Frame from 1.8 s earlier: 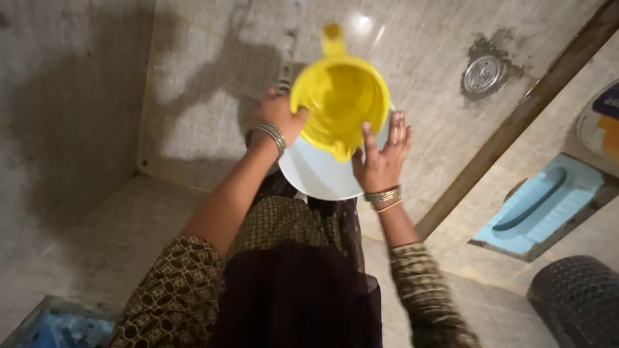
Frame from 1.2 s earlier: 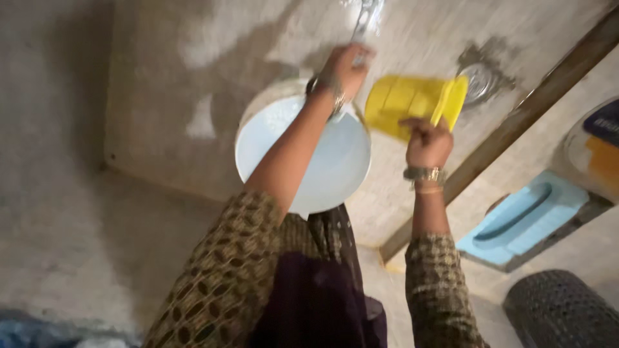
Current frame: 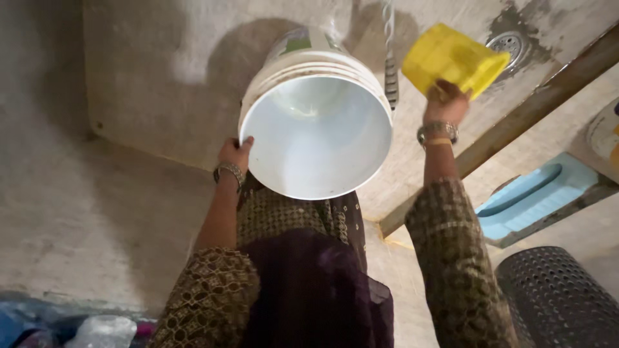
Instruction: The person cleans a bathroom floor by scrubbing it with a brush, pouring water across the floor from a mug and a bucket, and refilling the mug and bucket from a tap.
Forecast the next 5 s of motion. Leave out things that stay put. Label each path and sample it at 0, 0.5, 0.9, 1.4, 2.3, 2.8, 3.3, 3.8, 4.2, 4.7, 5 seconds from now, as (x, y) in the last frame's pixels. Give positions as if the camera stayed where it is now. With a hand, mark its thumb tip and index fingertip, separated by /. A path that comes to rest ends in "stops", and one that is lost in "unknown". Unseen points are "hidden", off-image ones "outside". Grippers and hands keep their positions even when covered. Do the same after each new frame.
yellow plastic mug: (452, 64) (341, 156) (322, 163) (295, 172) (376, 277) (492, 262) (313, 159) (289, 179) (264, 200) (221, 235) outside
white bucket with green and purple label: (315, 116) (300, 130) (251, 234) (288, 217) (287, 132) (329, 148) (301, 203) (254, 286) (260, 243) (162, 175) (129, 168)
left hand: (251, 136)/(241, 142) (289, 180)/(272, 166) outside/(221, 325) (235, 262)/(222, 246) (207, 166)/(188, 161) (258, 182)/(243, 176) (270, 243)/(255, 222) outside (230, 305)/(211, 290) (165, 220)/(156, 220) (123, 226)/(121, 223)
right hand: (427, 84)/(438, 81) (371, 201)/(367, 173) (289, 151)/(281, 136) (281, 206)/(278, 197) (385, 266)/(390, 255) (489, 244)/(495, 230) (346, 175)/(345, 164) (254, 192)/(256, 182) (244, 202)/(243, 195) (282, 233)/(273, 208) outside

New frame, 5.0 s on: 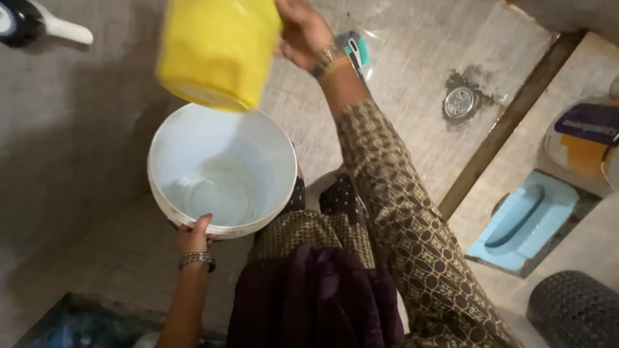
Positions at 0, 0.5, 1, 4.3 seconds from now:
yellow plastic mug: (219, 48) (284, 159) (274, 173) (162, 59)
white bucket with green and purple label: (222, 166) (251, 149) (282, 143) (196, 92)
left hand: (209, 215)/(203, 218) (238, 197)/(231, 204) (253, 181)/(246, 189) (66, 17)/(32, 21)
right hand: (284, 4)/outside (278, 178)/(290, 169) (265, 214)/(267, 194) (179, 94)/(181, 94)

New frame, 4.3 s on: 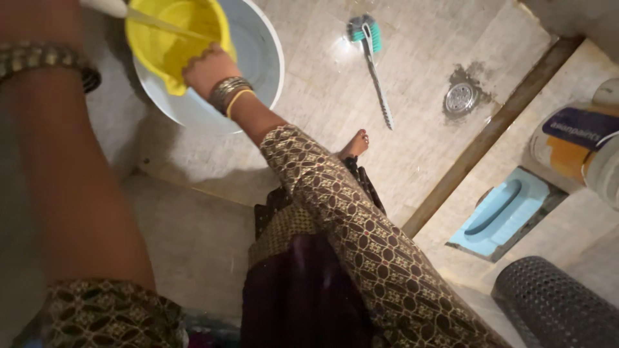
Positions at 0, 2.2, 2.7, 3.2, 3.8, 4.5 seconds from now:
yellow plastic mug: (178, 37) (240, 47) (213, 49) (220, 64) (341, 174) (375, 139)
right hand: (196, 78)/(196, 78) (251, 88)/(248, 89) (240, 82)/(237, 83) (245, 102)/(240, 103) (344, 209)/(342, 201) (383, 168)/(378, 166)

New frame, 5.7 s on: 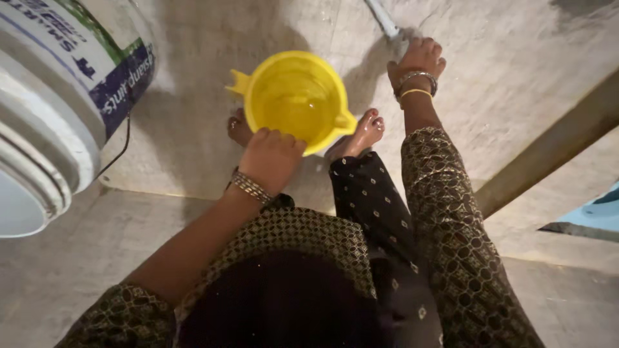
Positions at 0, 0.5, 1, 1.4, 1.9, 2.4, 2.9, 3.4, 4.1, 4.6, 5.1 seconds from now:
yellow plastic mug: (295, 102) (267, 117) (278, 189) (289, 199) (295, 193) (293, 184) (295, 184) (290, 183) (266, 197) (216, 228) (174, 186)
long-handled brush with teal bristles: (379, 12) (374, 31) (500, 109) (480, 131) (421, 217) (491, 147) (553, 118) (572, 101) (584, 98) (289, 163) outside
left hand: (294, 157)/(294, 151) (269, 164)/(270, 161) (284, 233)/(282, 230) (293, 244)/(293, 236) (294, 240)/(291, 234) (292, 231)/(290, 223) (292, 228)/(291, 225) (290, 229)/(289, 222) (270, 242)/(268, 234) (230, 268)/(230, 259) (205, 233)/(208, 220)
right hand: (390, 64)/(412, 40) (382, 64)/(401, 49) (477, 139)/(444, 160) (458, 151)/(433, 153) (399, 257)/(386, 271) (440, 158)/(412, 164) (504, 125)/(471, 130) (545, 103)/(506, 121) (548, 103)/(505, 118) (332, 234)/(346, 217) (275, 90)/(296, 52)

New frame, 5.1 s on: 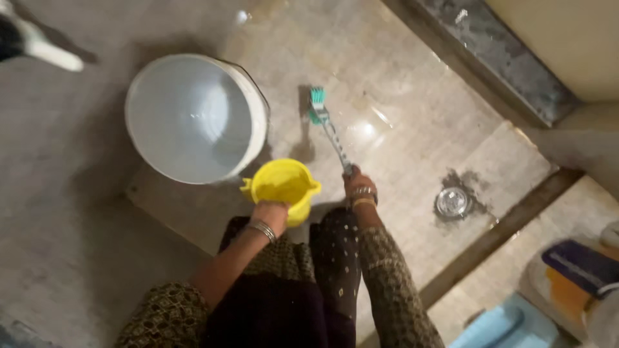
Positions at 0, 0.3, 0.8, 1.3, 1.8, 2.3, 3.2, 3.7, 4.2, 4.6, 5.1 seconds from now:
yellow plastic mug: (283, 190) (308, 176) (363, 160) (374, 257) (408, 260) (361, 152) (372, 123) (337, 134) (340, 90) (304, 151) (286, 140)
long-handled brush with teal bristles: (330, 130) (423, 146) (440, 108) (432, 176) (513, 234) outside outside outside outside outside outside
left hand: (282, 219)/(284, 214) (314, 201)/(311, 197) (358, 192)/(359, 188) (419, 313)/(400, 271) (443, 189)/(421, 190) (296, 113)/(321, 104) (304, 86)/(337, 79) (267, 97)/(302, 89) (264, 31)/(313, 24) (253, 121)/(274, 115) (232, 125)/(258, 116)
right hand: (344, 177)/(353, 170) (413, 186)/(417, 189) (414, 159)/(411, 161) (383, 180)/(376, 178) (418, 222)/(408, 205) outside/(525, 333) outside outside outside outside outside

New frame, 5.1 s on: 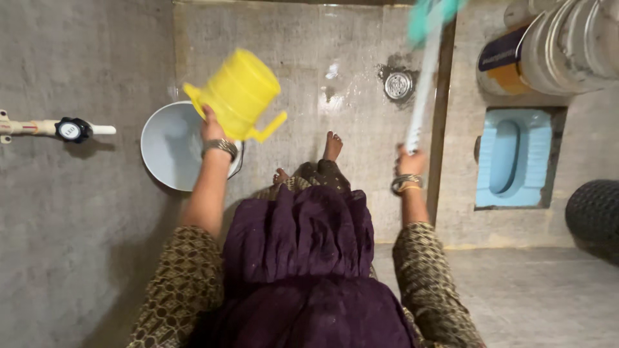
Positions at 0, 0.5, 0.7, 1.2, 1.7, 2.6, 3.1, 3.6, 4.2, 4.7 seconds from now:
yellow plastic mug: (235, 96) (198, 66) (209, 128) (220, 206) (256, 311) (200, 327) outside (204, 242) (155, 128) (153, 133)
long-handled brush with teal bristles: (427, 68) (401, 15) (322, 75) (257, 119) (195, 298) outside stops
black tap knob with white cap: (70, 130) (70, 130) (70, 130) (70, 130) (70, 130) (70, 130) (70, 130) (70, 130) (63, 130) (56, 124)
left hand: (201, 103)/(213, 96) (167, 87)/(167, 77) (200, 128)/(196, 128) (218, 218)/(221, 219) (264, 295)/(263, 300) (219, 313)/(216, 313) outside (221, 245)/(221, 243) (175, 141)/(178, 141) (173, 136)/(177, 140)
right hand: (401, 144)/(406, 150) (389, 100)/(394, 105) (361, 120)/(372, 121) (326, 95)/(330, 77) (231, 203)/(223, 188) (161, 303)/(151, 301) (227, 206)/(226, 204) (164, 151)/(143, 139) (104, 126)/(99, 131) (107, 134)/(90, 133)

